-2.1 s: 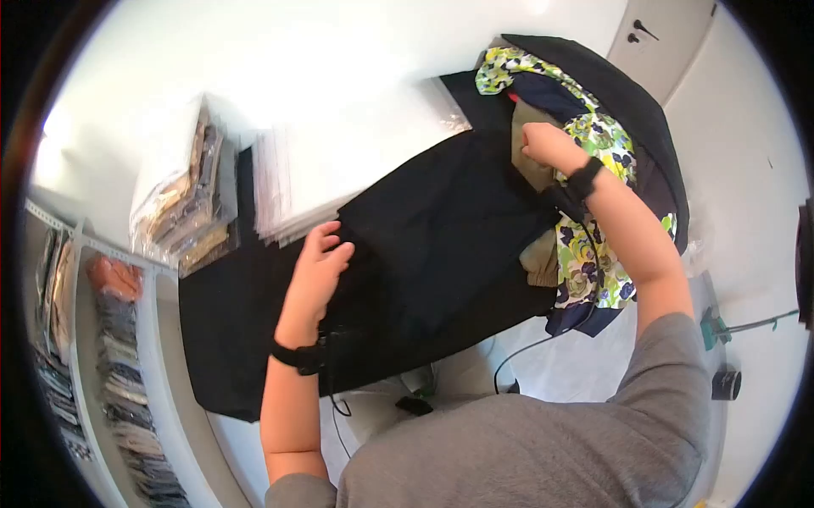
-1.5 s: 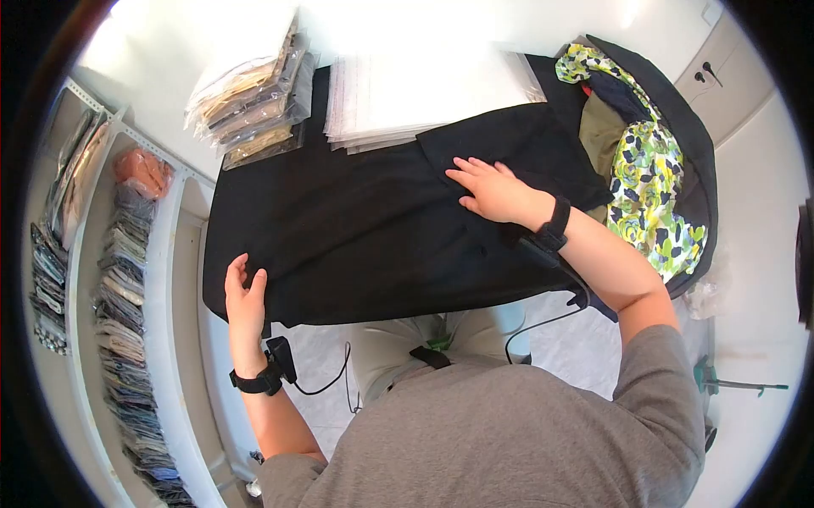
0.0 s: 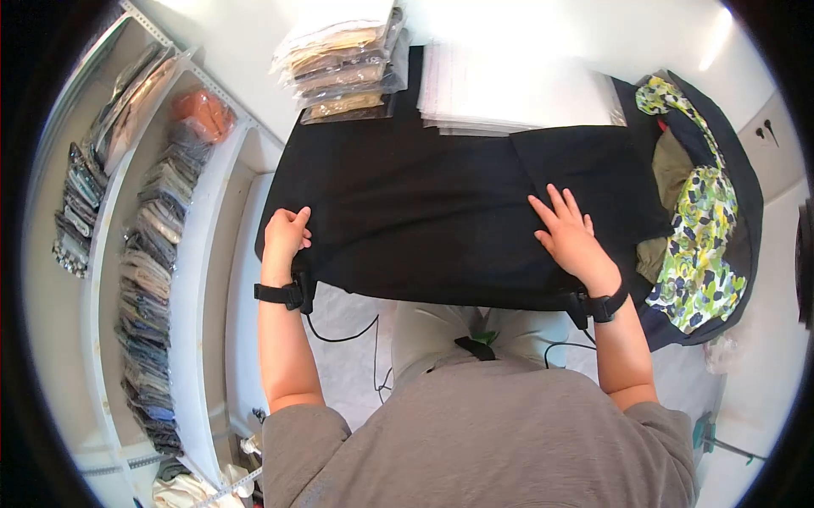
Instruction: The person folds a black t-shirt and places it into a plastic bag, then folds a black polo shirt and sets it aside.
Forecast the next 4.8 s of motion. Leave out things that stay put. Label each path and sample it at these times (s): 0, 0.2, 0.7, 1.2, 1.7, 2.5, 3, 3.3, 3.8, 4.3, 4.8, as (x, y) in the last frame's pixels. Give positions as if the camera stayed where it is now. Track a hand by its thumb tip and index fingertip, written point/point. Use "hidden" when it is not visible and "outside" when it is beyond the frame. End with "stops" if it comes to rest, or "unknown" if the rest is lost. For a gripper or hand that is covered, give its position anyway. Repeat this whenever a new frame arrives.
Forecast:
black t-shirt with colorful print: (477, 210) (478, 213) (480, 215) (479, 215) (478, 214) (487, 214) (473, 210) (474, 212) (525, 202) (531, 214) (535, 217)
left hand: (309, 209)/(301, 222) (316, 227)/(300, 218) (327, 238)/(326, 227) (322, 226)/(308, 234) (345, 228)/(317, 225) (313, 220)/(320, 214) (291, 239)/(297, 234) (302, 181)/(322, 170) (448, 138)/(439, 121) (450, 283)/(451, 263) (444, 281)/(446, 278)

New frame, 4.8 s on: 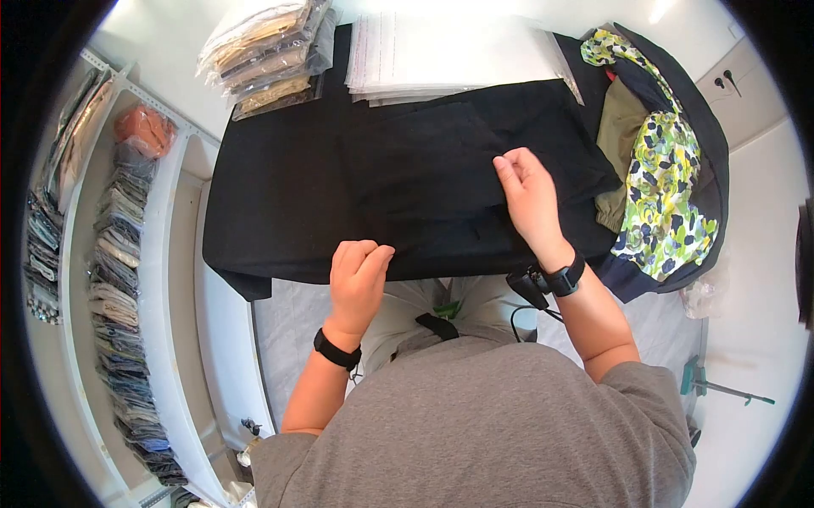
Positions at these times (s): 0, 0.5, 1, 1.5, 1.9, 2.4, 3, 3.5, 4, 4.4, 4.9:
black t-shirt with colorful print: (473, 175) (472, 181) (467, 170) (470, 168) (475, 170) (470, 172) (475, 164) (479, 169) (458, 184) (465, 185) (486, 174)
left hand: (386, 257)/(386, 253) (399, 272)/(401, 269) (396, 268)/(397, 265) (398, 263)/(398, 260) (396, 269)/(396, 267) (344, 130)/(349, 150) (362, 137)/(351, 169) (351, 139)/(342, 145) (325, 123)/(318, 136) (323, 119)/(316, 132) (393, 69)/(394, 79)
right hand: (495, 162)/(500, 168) (491, 146)/(503, 139) (462, 87)/(471, 90) (487, 153)/(493, 151) (508, 189)/(517, 176) (404, 269)/(373, 224) (409, 270)/(389, 219) (445, 241)/(430, 200) (431, 256)/(408, 218) (576, 157)/(575, 145) (433, 248)/(454, 193)

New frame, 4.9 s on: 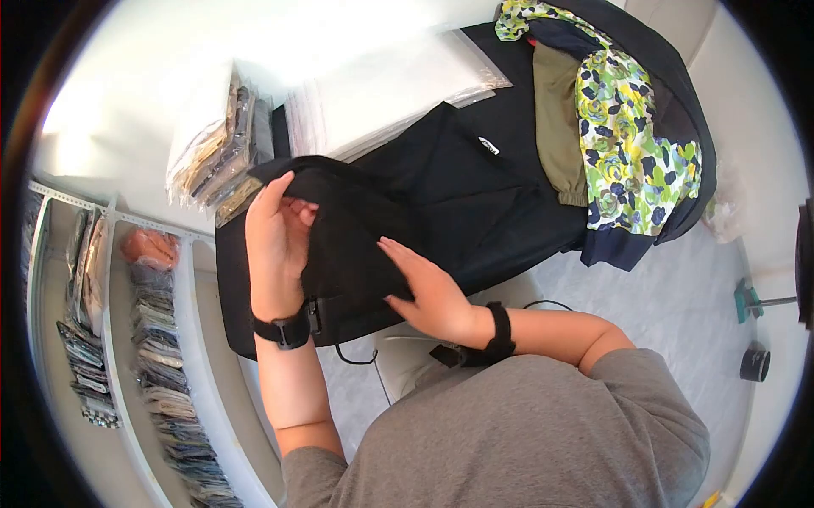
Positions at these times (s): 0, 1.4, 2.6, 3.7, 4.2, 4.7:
black t-shirt with colorful print: (401, 218) (455, 188) (423, 213) (414, 209) (419, 206) (421, 206)
left hand: (283, 170)/(288, 178) (423, 184)/(417, 157) (282, 152)/(311, 157) (422, 297)/(429, 268) (444, 222)/(444, 206) (442, 224)/(445, 211)

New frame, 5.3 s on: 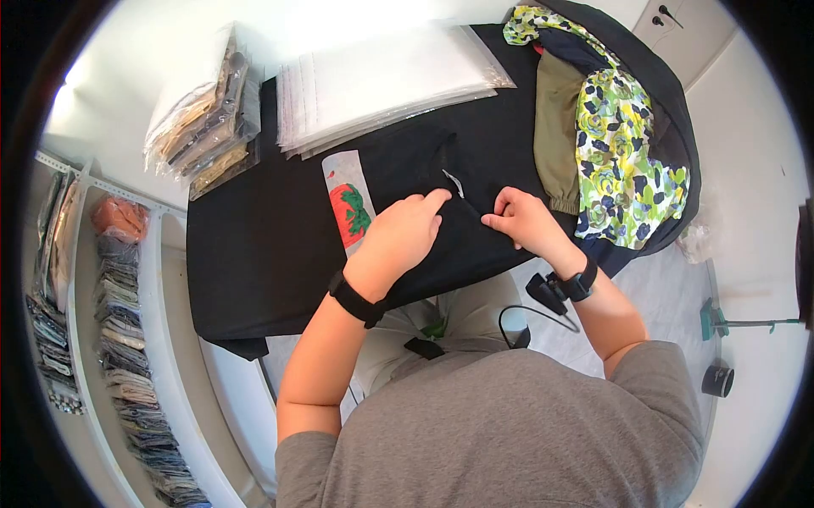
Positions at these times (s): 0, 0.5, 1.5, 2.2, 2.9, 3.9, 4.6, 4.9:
black t-shirt with colorful print: (417, 201) (413, 198) (411, 198) (413, 192) (470, 203) (442, 218) (463, 178) (505, 175)
left hand: (437, 220)/(443, 198) (434, 212)/(438, 200) (439, 261)/(444, 222) (408, 250)/(418, 234) (398, 265)/(444, 233) (379, 203)/(387, 219) (306, 147)/(311, 147) (317, 133)/(320, 122)
right hand: (488, 226)/(500, 222) (451, 192)/(449, 185) (433, 174)/(432, 183) (437, 187)/(436, 187) (488, 286)/(482, 242) (453, 188)/(441, 174) (496, 201)/(484, 176) (524, 204)/(521, 186)

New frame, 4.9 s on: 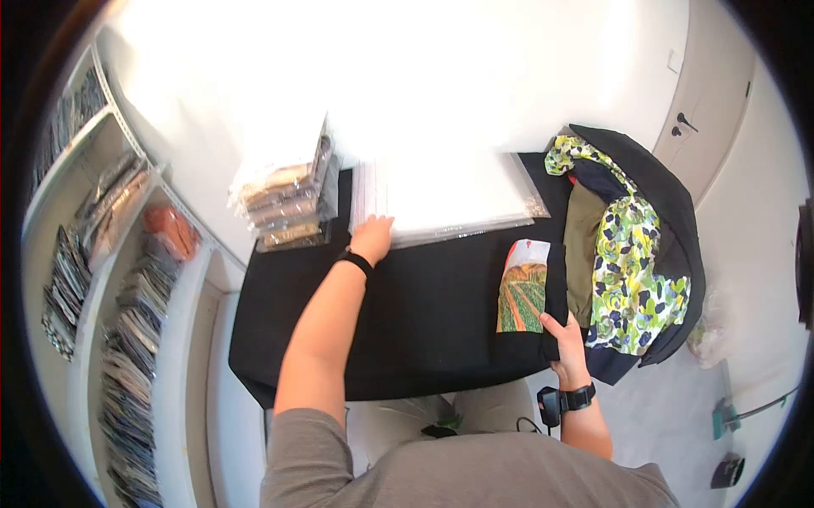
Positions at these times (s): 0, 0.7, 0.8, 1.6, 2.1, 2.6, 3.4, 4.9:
black t-shirt with colorful print: (532, 292) (533, 300) (532, 300) (639, 297) (614, 304) (524, 321) (495, 317) (491, 272)
clear plastic bag: (445, 193) (448, 192) (448, 192) (485, 268) (472, 282) (461, 285) (469, 283) (492, 278)
left hand: (385, 232)/(388, 224) (387, 236)/(386, 238) (387, 235)/(384, 235) (447, 331)/(448, 301) (465, 356)/(468, 326) (432, 317)/(452, 290) (456, 311)/(480, 276) (482, 345)/(527, 317)
right hand: (543, 316)/(543, 302) (546, 316)/(545, 301) (545, 318)/(544, 302) (649, 327)/(654, 307) (626, 330)/(634, 306) (544, 365)/(550, 346) (513, 333)/(510, 314) (503, 287)/(514, 267)

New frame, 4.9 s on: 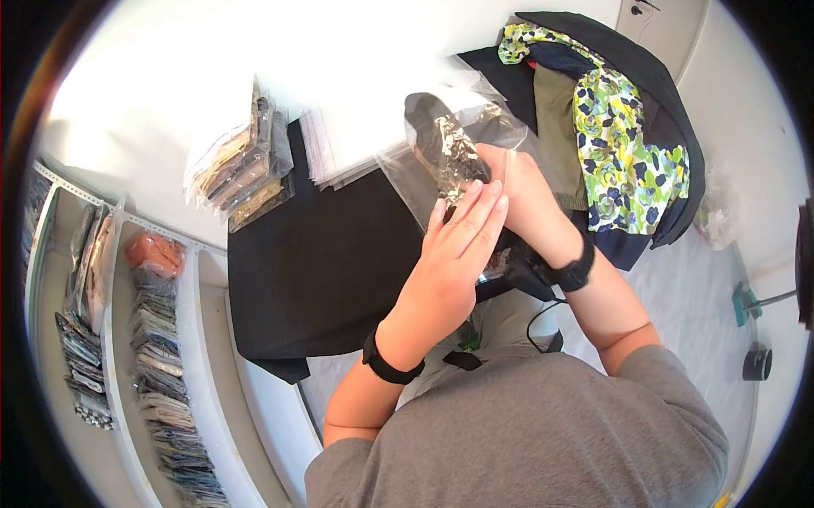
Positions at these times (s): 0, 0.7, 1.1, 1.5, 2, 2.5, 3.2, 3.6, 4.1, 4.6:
black t-shirt with colorful print: (455, 165) (447, 203) (441, 205) (420, 195) (404, 191) (389, 184) (371, 190) (356, 176) (351, 176) (357, 194)
clear plastic bag: (458, 171) (443, 209) (440, 211) (419, 205) (402, 200) (392, 198) (372, 200) (360, 201) (356, 205) (374, 222)
left hand: (463, 248)/(505, 202) (423, 283)/(439, 239) (458, 309)/(463, 277) (452, 303)/(451, 266) (448, 304)/(446, 266) (443, 306)/(441, 268) unknown
right hand: (474, 178)/(480, 154) (437, 254)/(428, 232) (459, 259)/(430, 225) (436, 235)/(403, 212) (415, 221)/(385, 200) (403, 205)/(372, 194) (377, 197)/(353, 190) (351, 181)/(335, 186) (342, 182)/(335, 177) (357, 259)/(326, 237)

